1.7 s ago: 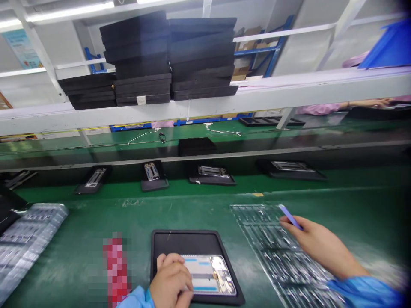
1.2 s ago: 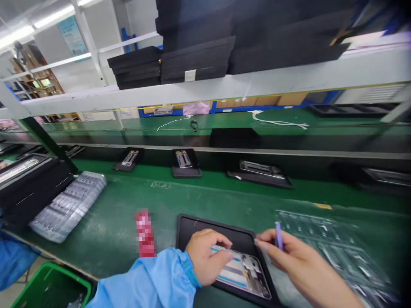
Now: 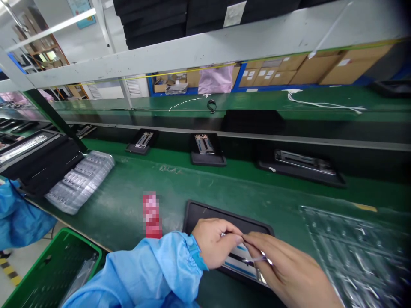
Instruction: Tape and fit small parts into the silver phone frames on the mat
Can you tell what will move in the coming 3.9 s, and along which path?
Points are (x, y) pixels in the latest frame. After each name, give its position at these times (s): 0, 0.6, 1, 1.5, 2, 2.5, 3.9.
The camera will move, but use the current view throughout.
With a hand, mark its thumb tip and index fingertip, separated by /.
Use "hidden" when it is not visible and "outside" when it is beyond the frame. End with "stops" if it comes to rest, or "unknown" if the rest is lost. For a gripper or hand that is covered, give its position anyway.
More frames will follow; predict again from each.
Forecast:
purple pry tool: (258, 258) (244, 251) (244, 251) (242, 258) (316, 254) (279, 251) (273, 253)
left hand: (242, 237)/(244, 236) (231, 251)/(232, 235) (233, 252)/(232, 235) (232, 251)/(231, 236) (230, 252)/(233, 238) (231, 252)/(233, 240) (231, 252)/(233, 243)
right hand: (252, 248)/(244, 238) (251, 248)/(243, 241) (249, 247)/(241, 241) (247, 254)/(241, 244) (284, 247)/(270, 240) (254, 243)/(250, 245) (252, 246)/(249, 245)

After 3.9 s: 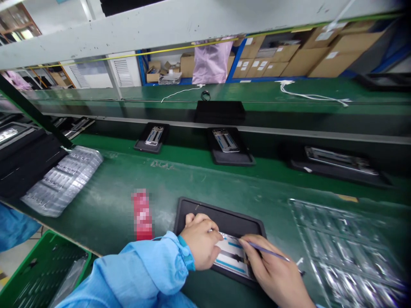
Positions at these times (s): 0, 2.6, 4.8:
purple pry tool: (265, 250) (189, 247) hidden
red tape strip: (142, 216) (139, 243) (170, 273)
left hand: (222, 250)/(225, 239) (141, 207)/(145, 209) (183, 243)/(182, 237)
right hand: (244, 243)/(240, 242) (191, 249)/(188, 238) unknown

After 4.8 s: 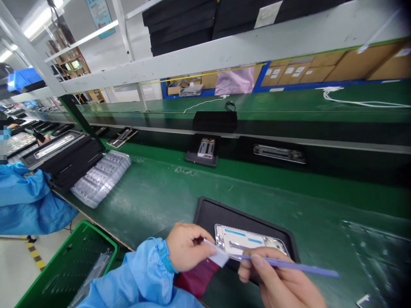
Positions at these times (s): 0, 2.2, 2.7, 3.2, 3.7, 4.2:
purple pry tool: hidden (386, 306) (296, 286) (294, 283) (264, 252) (250, 245)
black foam tray: (245, 242) (245, 242) (245, 242) (245, 242) (243, 257) (238, 255)
silver phone frame: (252, 246) (252, 246) (252, 246) (251, 248) (248, 265) (245, 263)
red tape strip: (200, 274) (166, 214) stops
left hand: (213, 246)/(212, 241) (225, 244)/(228, 240) (264, 279)/(259, 265) (263, 282)/(254, 255) (236, 288)/(235, 271) (237, 268)/(231, 259)

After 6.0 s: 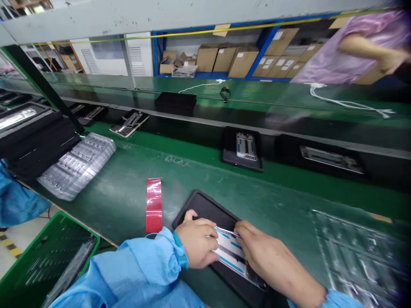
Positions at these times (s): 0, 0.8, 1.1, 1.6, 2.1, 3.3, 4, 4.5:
purple pry tool: (234, 234) (238, 230) (234, 231) (242, 236) (240, 233) (253, 250) (238, 236) (237, 238)
left hand: (221, 257)/(216, 249) (222, 257)/(215, 249) (222, 257)/(215, 249) (221, 255)/(216, 248) (220, 254)/(214, 249) (234, 244)/(238, 246) (220, 235)/(220, 228) (219, 237)/(219, 230)
right hand: (240, 237)/(237, 240) (239, 233)/(236, 238) (239, 234)/(231, 234) (239, 236)/(233, 237) (239, 235)/(237, 237) (240, 247)/(235, 244) (241, 237)/(238, 237) (239, 239)/(237, 237)

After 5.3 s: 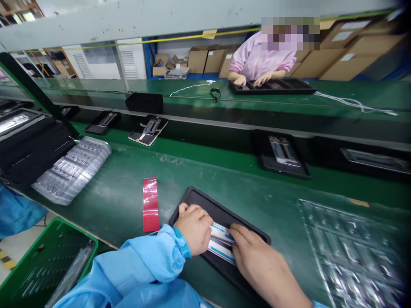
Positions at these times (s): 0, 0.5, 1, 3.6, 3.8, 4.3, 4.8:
purple pry tool: (255, 238) (274, 243) (255, 244) (376, 169) (357, 170) hidden hidden
red tape strip: (150, 205) (150, 205) (150, 205) (150, 205) (150, 205) (161, 195) (166, 186)
black foam tray: (281, 154) (281, 154) (281, 154) (368, 152) (352, 152) hidden hidden
silver phone frame: (284, 151) (284, 151) (284, 151) (374, 147) (359, 147) hidden hidden
right hand: (240, 242)/(230, 233) (247, 235)/(246, 246) (238, 236)/(234, 233) (401, 143)/(393, 145) outside unknown

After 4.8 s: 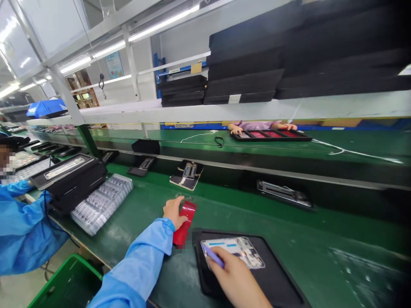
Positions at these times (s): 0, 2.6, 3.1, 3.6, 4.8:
purple pry tool: hidden hidden hidden (259, 292) (230, 267)
red tape strip: (184, 223) outside outside (194, 297) (168, 241)
left hand: (186, 218)/(185, 197) (224, 278)/(221, 279) (222, 282)/(217, 280) (200, 254)/(197, 254) (166, 217)/(163, 214)

